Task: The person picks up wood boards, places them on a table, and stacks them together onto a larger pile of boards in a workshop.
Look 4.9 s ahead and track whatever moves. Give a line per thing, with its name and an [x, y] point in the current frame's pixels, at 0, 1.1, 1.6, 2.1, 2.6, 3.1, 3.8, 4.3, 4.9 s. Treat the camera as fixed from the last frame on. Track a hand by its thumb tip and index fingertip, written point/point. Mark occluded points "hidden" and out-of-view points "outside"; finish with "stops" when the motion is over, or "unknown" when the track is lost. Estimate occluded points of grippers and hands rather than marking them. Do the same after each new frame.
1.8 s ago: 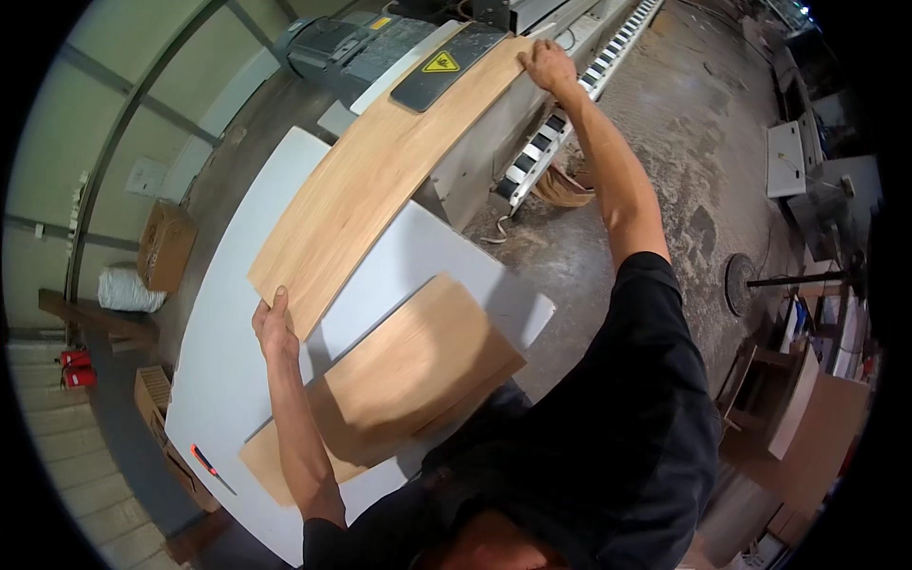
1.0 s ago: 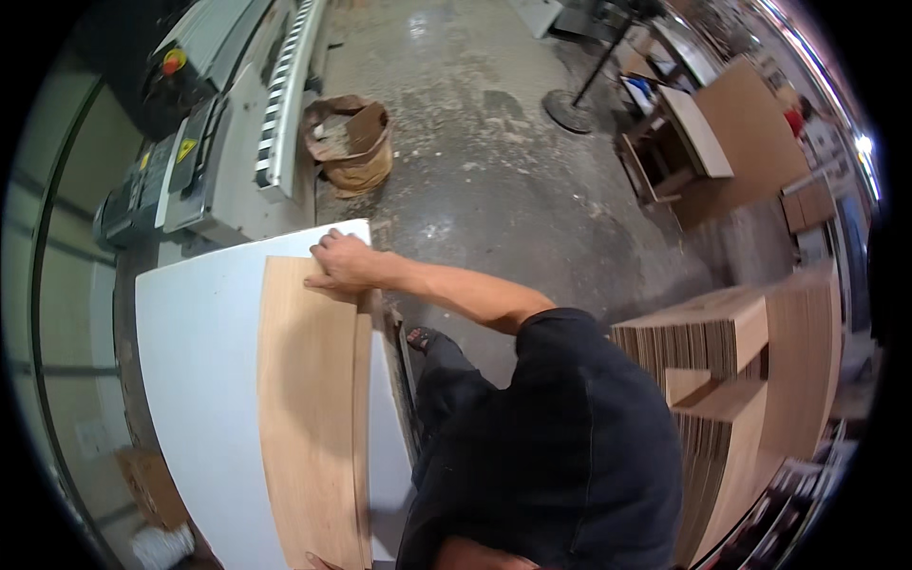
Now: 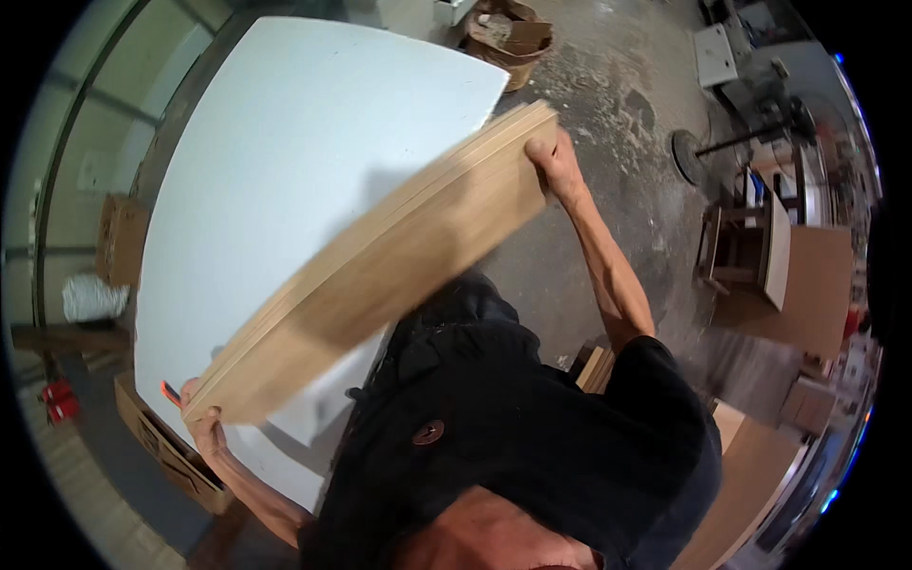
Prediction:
light wood board: [388, 271] [312, 325] [400, 299] [550, 431] [639, 500] [701, 493] [707, 486] [710, 483] [686, 487]
stack of light wood boards: [368, 254] [337, 273] [364, 267] [504, 377] [610, 451] [673, 473] [685, 475] [692, 475] [674, 482]
left hand: [212, 412]/[198, 378] [242, 413]/[194, 397] [253, 365]/[234, 344] [321, 274]/[318, 249] [642, 315]/[633, 280] [741, 407]/[732, 379] [738, 426]/[729, 400] [739, 419]/[729, 393] [742, 405]/[733, 381]
right hand: [528, 146]/[520, 131] [513, 91]/[503, 81] [517, 168]/[517, 190] [639, 418]/[610, 415] [629, 535]/[613, 519] [608, 567]/[595, 555] [618, 562]/[604, 553] [628, 559]/[612, 551] [635, 540]/[629, 529]

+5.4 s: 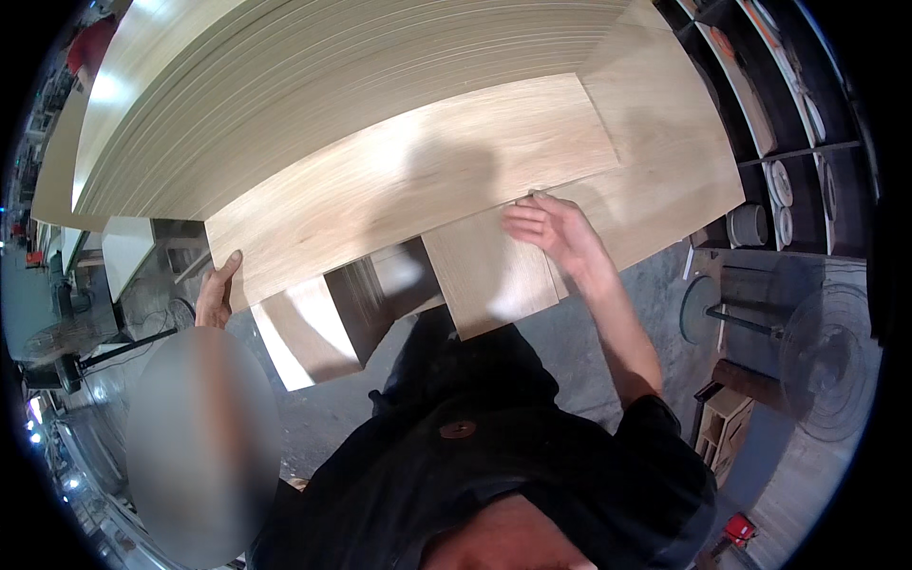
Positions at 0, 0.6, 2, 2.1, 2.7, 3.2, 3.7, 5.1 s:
light wood board: [413, 174] [361, 197] [333, 240] [355, 232] [346, 365] stops
stack of light wood boards: [413, 180] [361, 205] [339, 266] [366, 256] [349, 422] stops
left hand: [239, 255]/[242, 257] [249, 247]/[244, 259] [266, 276]/[267, 269] [267, 267]/[271, 261] [447, 480]/[444, 472] outside outside outside
right hand: [546, 188]/[533, 199] [596, 109]/[581, 113] [570, 161]/[556, 161] [566, 162]/[548, 158] [441, 450]/[440, 447] [412, 551]/[413, 546] outside outside

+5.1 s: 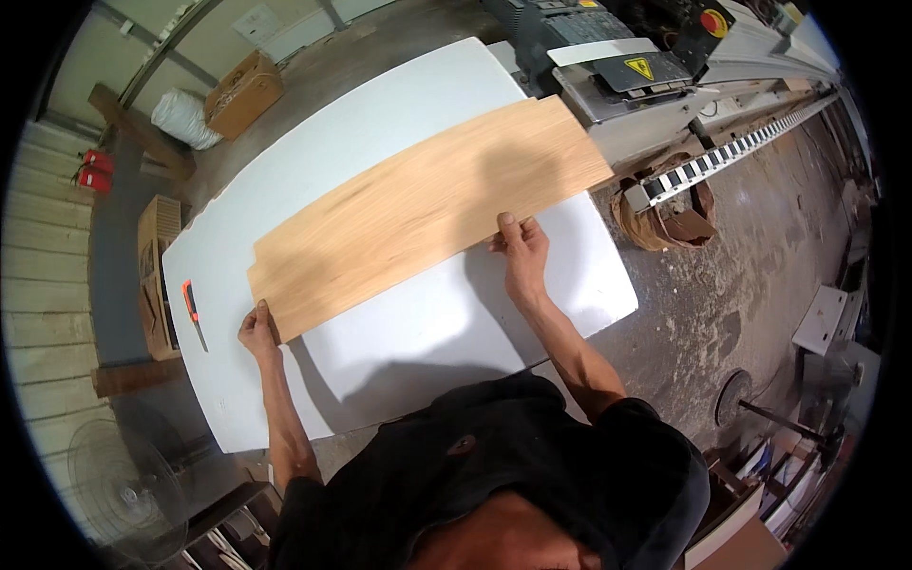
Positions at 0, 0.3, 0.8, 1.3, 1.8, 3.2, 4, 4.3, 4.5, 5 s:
light wood board: [425, 221] [372, 221] [392, 221] [445, 293] [442, 288] [503, 282] [461, 288] [446, 286] [455, 284] [485, 303]
light wood board: hidden hidden hidden [603, 107] [603, 107] [603, 107] [603, 107] [603, 107] [603, 107] [556, 112]
left hand: [264, 298]/[267, 305] [274, 286]/[264, 287] [295, 278]/[279, 276] [321, 361]/[289, 334] [322, 346]/[296, 329] [511, 276]/[533, 244] [388, 348]/[391, 312] [362, 357]/[357, 324] [370, 292]/[359, 265] [434, 155]/[425, 148]
right hand: [511, 211]/[504, 224] [523, 190]/[528, 190] [567, 156]/[580, 158] [589, 235]/[600, 223] [594, 225]/[607, 215] [593, 218]/[600, 214] [608, 235]/[614, 225] [608, 234]/[621, 222] [604, 240]/[629, 227] [503, 205]/[514, 165]

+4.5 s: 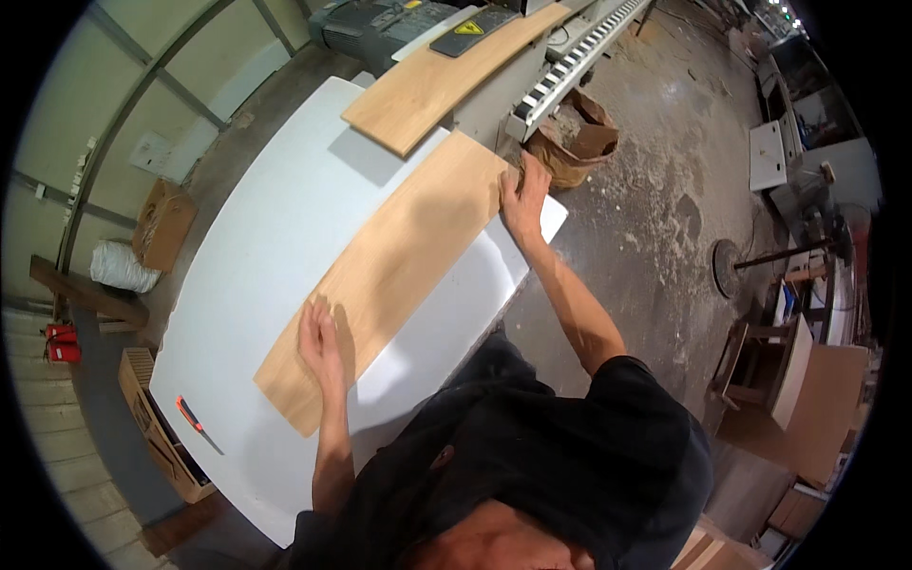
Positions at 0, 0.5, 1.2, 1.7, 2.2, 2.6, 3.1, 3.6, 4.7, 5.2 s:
light wood board: [392, 271] [414, 259] [414, 259] hidden hidden hidden hidden hidden hidden hidden
light wood board: [442, 74] [408, 96] [350, 240] [385, 285] [386, 270] [383, 272] [379, 271] [379, 271] [377, 283] [392, 272]
light wood board: hidden hidden hidden hidden outside outside outside outside outside [462, 50]
left hand: [328, 317]/[311, 302] [332, 181]/[324, 182] [271, 388]/[267, 379] [272, 413]/[259, 420] [299, 400]/[280, 395] [310, 416]/[287, 412] [319, 419]/[272, 405] [308, 413]/[284, 409] [294, 415]/[290, 416] [309, 326]/[286, 322]
right hand: [506, 177]/[521, 155] [401, 189]/[394, 152] [456, 105]/[472, 103] [495, 162]/[498, 151] [490, 169]/[493, 166] [494, 168]/[494, 160] [499, 180]/[494, 156] [513, 194]/[491, 155] [458, 133]/[458, 108] [472, 76]/[478, 55]

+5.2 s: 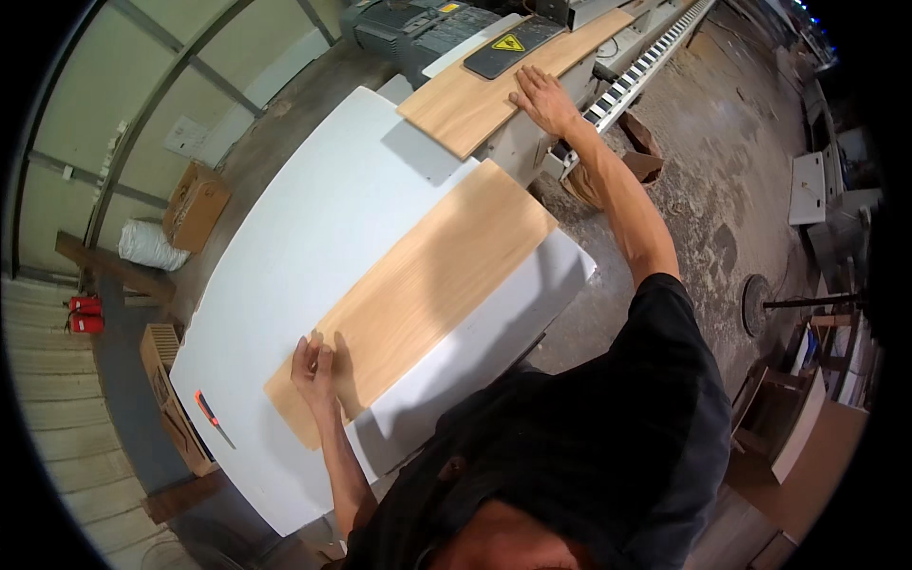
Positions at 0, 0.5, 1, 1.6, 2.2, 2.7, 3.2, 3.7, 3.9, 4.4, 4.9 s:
light wood board: [499, 83] [466, 110] [437, 111] [395, 284] [367, 335] [370, 336] [399, 310] [402, 297] stops
left hand: [326, 349]/[305, 339] [358, 235]/[358, 235] [329, 257]/[321, 249] [278, 404]/[278, 405] [311, 402]/[293, 399] [341, 428]/[296, 419] [329, 433]/[308, 426] [326, 427]/[307, 417] [322, 431]/[311, 424] [323, 422]/[306, 404] [295, 436]/[288, 427]
right hand: [513, 97]/[522, 72] [556, 61]/[568, 46] [562, 50]/[571, 50] [530, 185]/[542, 176] [530, 199]/[538, 185] [536, 205]/[542, 177] [532, 212]/[539, 199] [531, 210]/[538, 199] [528, 201]/[535, 194] [523, 198]/[532, 196] [533, 192]/[540, 178]

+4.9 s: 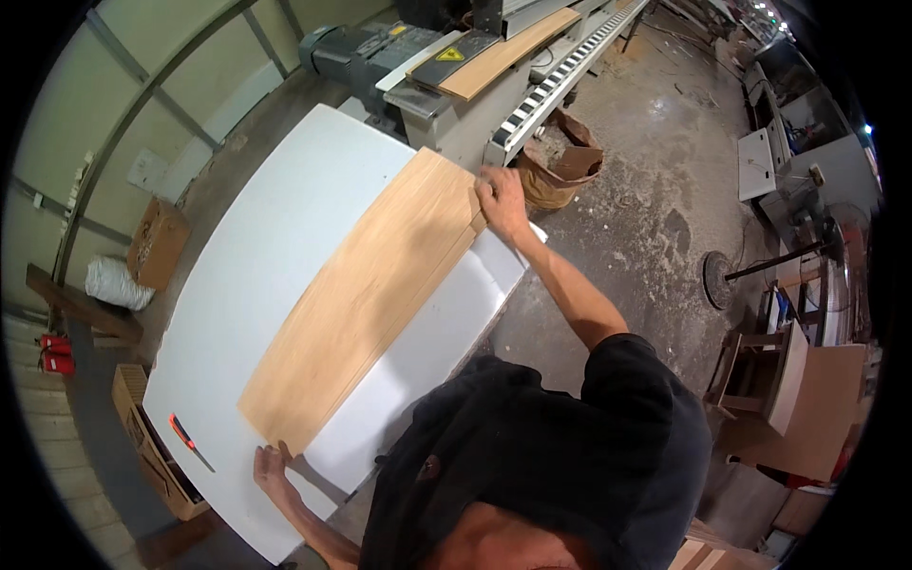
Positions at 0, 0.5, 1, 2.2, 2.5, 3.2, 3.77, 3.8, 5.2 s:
light wood board: [506, 54] [452, 87] [413, 126] [365, 296] [354, 328] [349, 443] [362, 456] [362, 458] [364, 396]
left hand: [273, 449]/[266, 443] [256, 400]/[244, 395] [301, 274]/[290, 275] [264, 425]/[239, 431] [268, 413]/[250, 405] [254, 477]/[234, 448] [289, 494]/[242, 477] [289, 495]/[242, 479] [273, 465]/[254, 449]
right hand: [480, 184]/[486, 171] [443, 124]/[447, 103] [498, 71]/[508, 58] [452, 188]/[465, 183] [472, 198]/[493, 196] [562, 284]/[553, 276] [591, 243]/[530, 223] [584, 240]/[524, 222] [539, 249]/[516, 226]

